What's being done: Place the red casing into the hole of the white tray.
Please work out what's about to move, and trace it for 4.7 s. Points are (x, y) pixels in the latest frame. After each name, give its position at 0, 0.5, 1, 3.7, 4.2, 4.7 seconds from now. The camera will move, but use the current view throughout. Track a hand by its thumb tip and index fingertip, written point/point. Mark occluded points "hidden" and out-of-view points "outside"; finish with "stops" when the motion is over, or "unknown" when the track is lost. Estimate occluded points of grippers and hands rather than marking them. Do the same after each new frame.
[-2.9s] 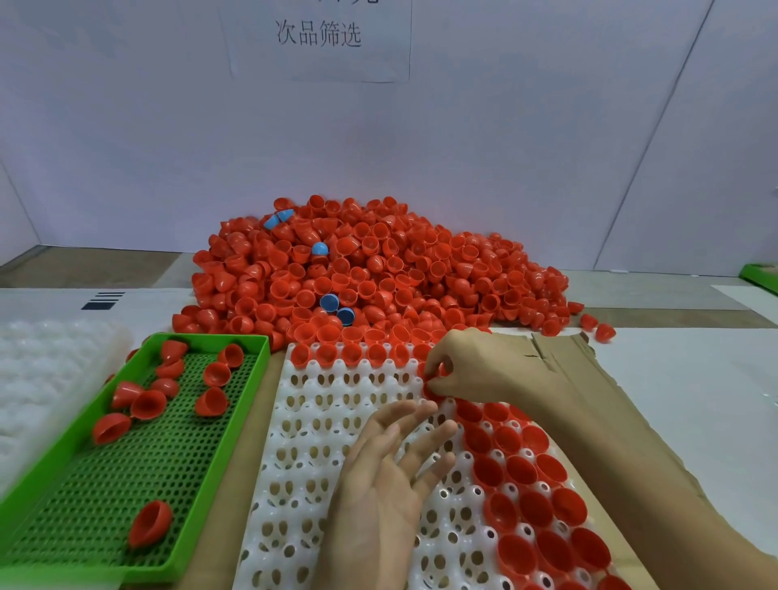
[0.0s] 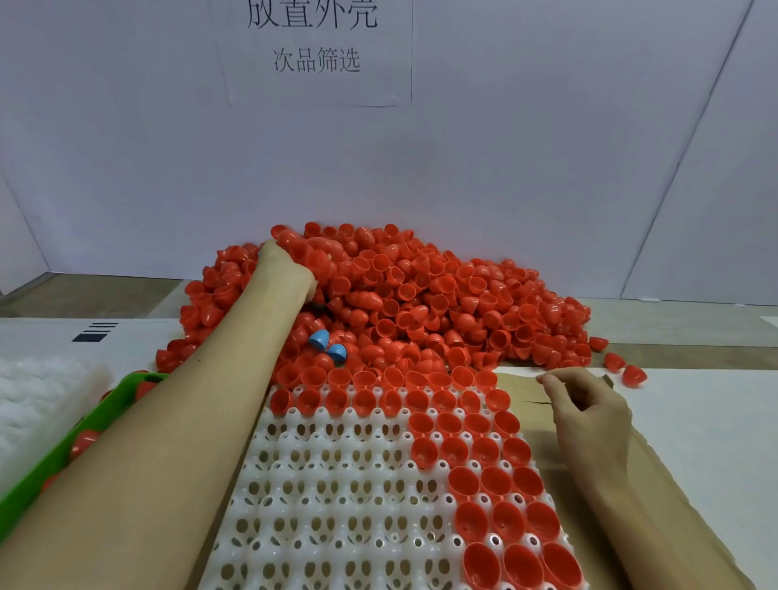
bunch of red casings: hidden hidden (354, 287) hidden hidden (251, 577)

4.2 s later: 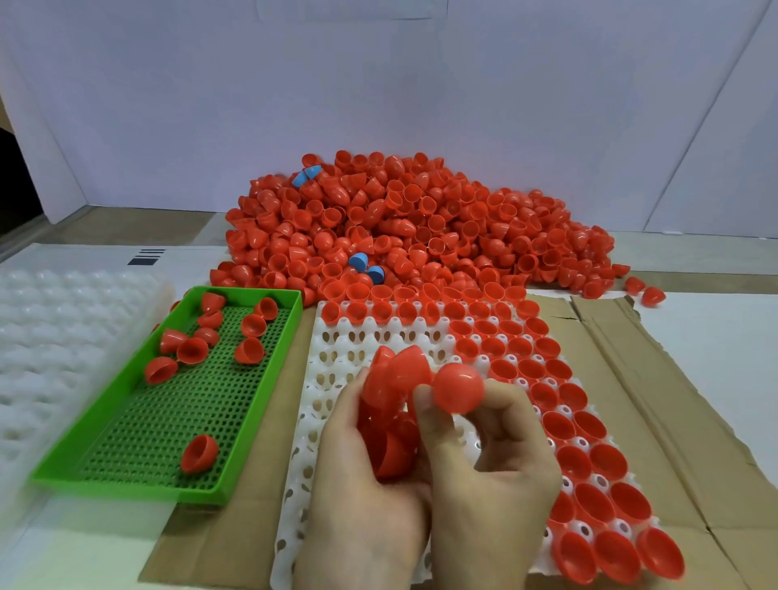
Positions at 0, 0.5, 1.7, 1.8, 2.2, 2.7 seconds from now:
bunch of red casings: hidden (352, 408) (402, 423) (404, 421) (403, 422) (401, 432)
red casing: hidden hidden hidden hidden (432, 401) (464, 389)

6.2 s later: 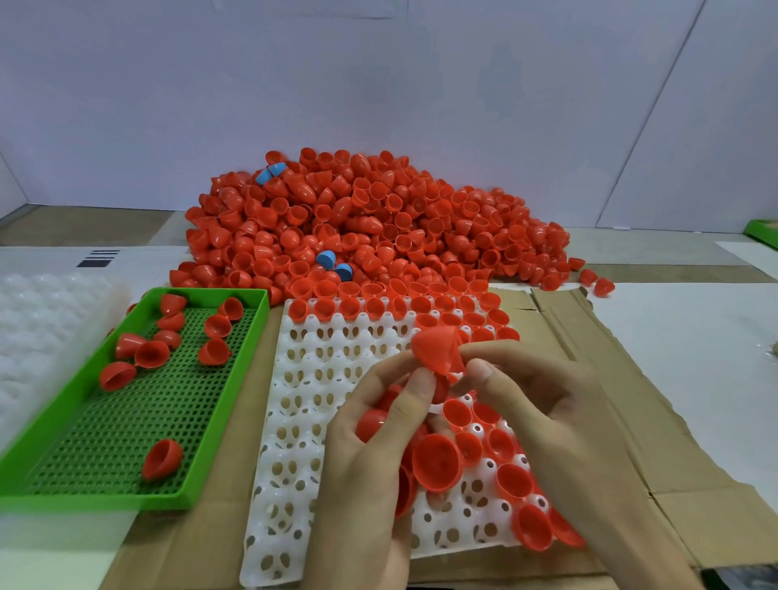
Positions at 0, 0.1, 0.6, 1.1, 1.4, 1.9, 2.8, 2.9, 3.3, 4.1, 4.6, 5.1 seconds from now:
bunch of red casings: (410, 448) (411, 449) (371, 430) (379, 432) (376, 432) (372, 434) (372, 435) (372, 435) (372, 435) (377, 432) (404, 453) (400, 468)
red casing: (438, 360) (439, 348) (461, 436) (487, 494) (489, 500) (485, 514) stops
red casing: hidden hidden hidden hidden hidden hidden hidden hidden hidden hidden (445, 417) (484, 407)
left hand: (453, 384)/(438, 343) (442, 387)/(433, 338) (382, 375)/(372, 343) (388, 378)/(380, 358) (384, 377)/(377, 360) (376, 380)/(367, 363) (369, 380)/(364, 367) (369, 382)/(365, 368) (370, 382)/(366, 368) (369, 372)/(374, 359) (429, 396)/(418, 342) (406, 366)/(429, 358)
right hand: (469, 364)/(449, 357) (471, 369)/(452, 359) (474, 470)/(498, 473) (465, 516)/(516, 536) (453, 530)/(502, 542) (517, 489)/(519, 487) (487, 527)/(476, 515) (487, 528)/(477, 515) (485, 507)/(458, 482) (469, 509)/(448, 485) (453, 392)/(435, 346) (468, 406)/(479, 387)

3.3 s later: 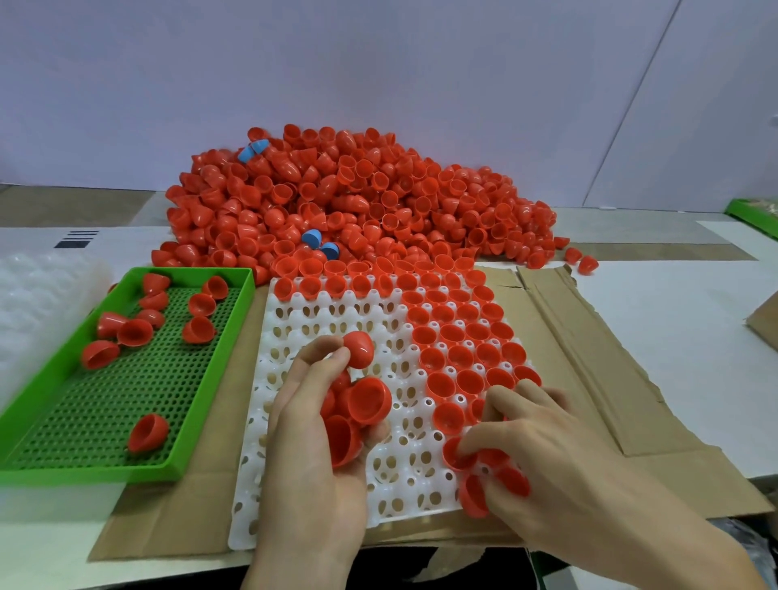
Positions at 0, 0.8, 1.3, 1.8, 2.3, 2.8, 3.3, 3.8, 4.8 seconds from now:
bunch of red casings: (354, 401) (359, 399) (384, 416) (380, 430) (399, 439) (374, 426) (351, 420) stops
red casing: hidden hidden (401, 349) (439, 346) (436, 341) (449, 287) (387, 304) stops
left hand: (352, 350)/(348, 338) (351, 342)/(356, 329) (407, 360)/(398, 311) (385, 333)/(409, 326) (416, 343)/(432, 321) (370, 350)/(376, 330) (342, 354)/(353, 336) (345, 359)/(353, 339) (335, 358)/(345, 336)
right hand: (466, 470)/(440, 448) (450, 473)/(431, 451) (431, 355)/(415, 313) (446, 371)/(456, 351) (464, 339)/(435, 339) (451, 294)/(444, 286) (388, 305)/(382, 302) (401, 256)/(389, 263) (349, 267)/(355, 285)

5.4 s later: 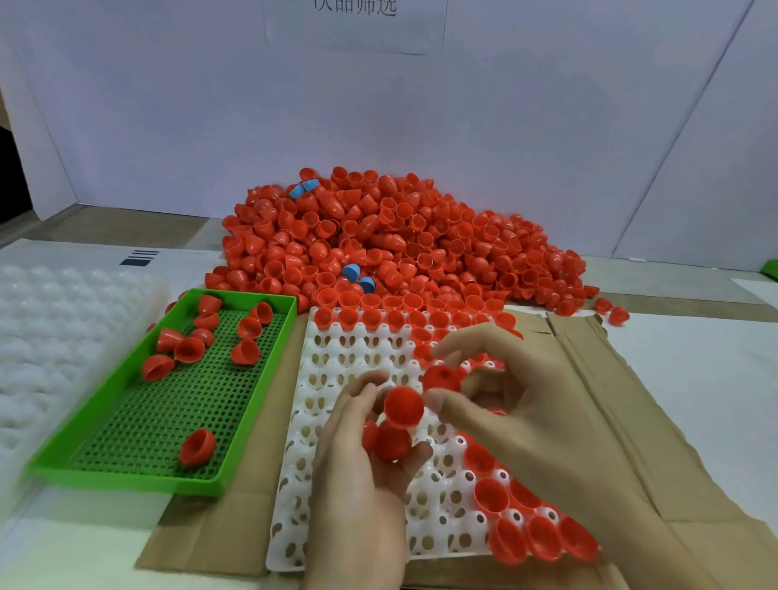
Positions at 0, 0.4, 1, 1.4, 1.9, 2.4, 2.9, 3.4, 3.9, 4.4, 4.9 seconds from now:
bunch of red casings: (387, 438) (406, 440) (396, 440) (377, 433) (391, 426) hidden hidden hidden hidden hidden hidden
red casing: (422, 393) (423, 388) (446, 356) (438, 388) (434, 382) stops
red casing: hidden hidden hidden (377, 433) (391, 425) (433, 387) (441, 402) (458, 421) (445, 441) stops
left hand: (381, 375)/(398, 369) (423, 372)/(441, 351) (402, 383)/(410, 358) (367, 380)/(389, 367) (379, 381)/(405, 373) (340, 381)/(356, 337) (445, 396)/(441, 363) (442, 406)/(432, 371) (417, 383)/(396, 366) (449, 440)/(458, 397) (435, 444)/(461, 401)
right hand: (426, 402)/(429, 363) (441, 387)/(439, 383) (458, 357)/(452, 355) (436, 388)/(423, 382) (442, 349)/(426, 355) (448, 411)/(435, 390) (461, 419)/(464, 403) (461, 428)/(446, 414) (436, 431)/(421, 416) (443, 441)/(430, 430) (439, 435)/(431, 433)

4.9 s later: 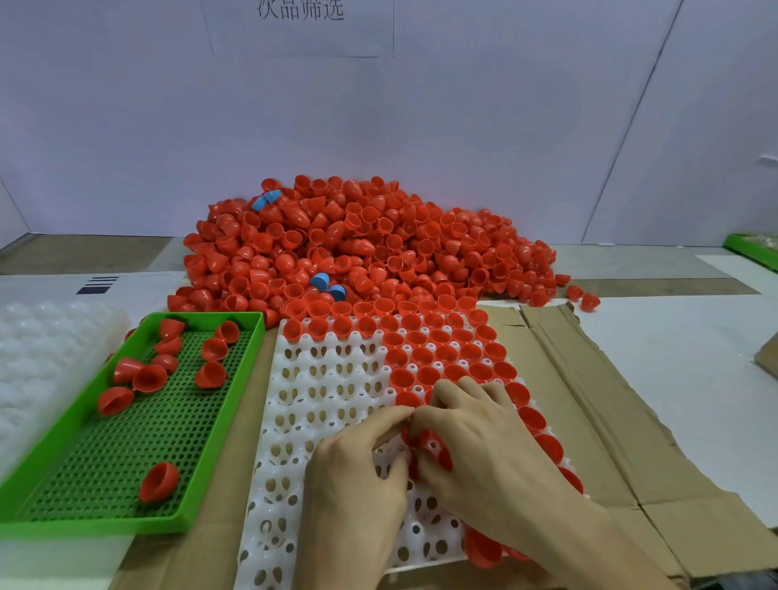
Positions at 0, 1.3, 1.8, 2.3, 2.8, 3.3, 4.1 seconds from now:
red casing: hidden hidden hidden hidden (496, 271) (467, 275) (461, 385)
left hand: (409, 452)/(430, 405) (432, 445)/(444, 417) (431, 436)/(443, 391) (435, 431)/(447, 415) (431, 446)/(459, 393) (426, 385)/(412, 341) (503, 384)/(480, 359)
right hand: (410, 443)/(404, 441) (427, 442)/(422, 420) (487, 370)/(482, 378) (498, 281)/(491, 280) (495, 268)/(491, 280) (464, 287)/(480, 328) (464, 374)/(451, 366)

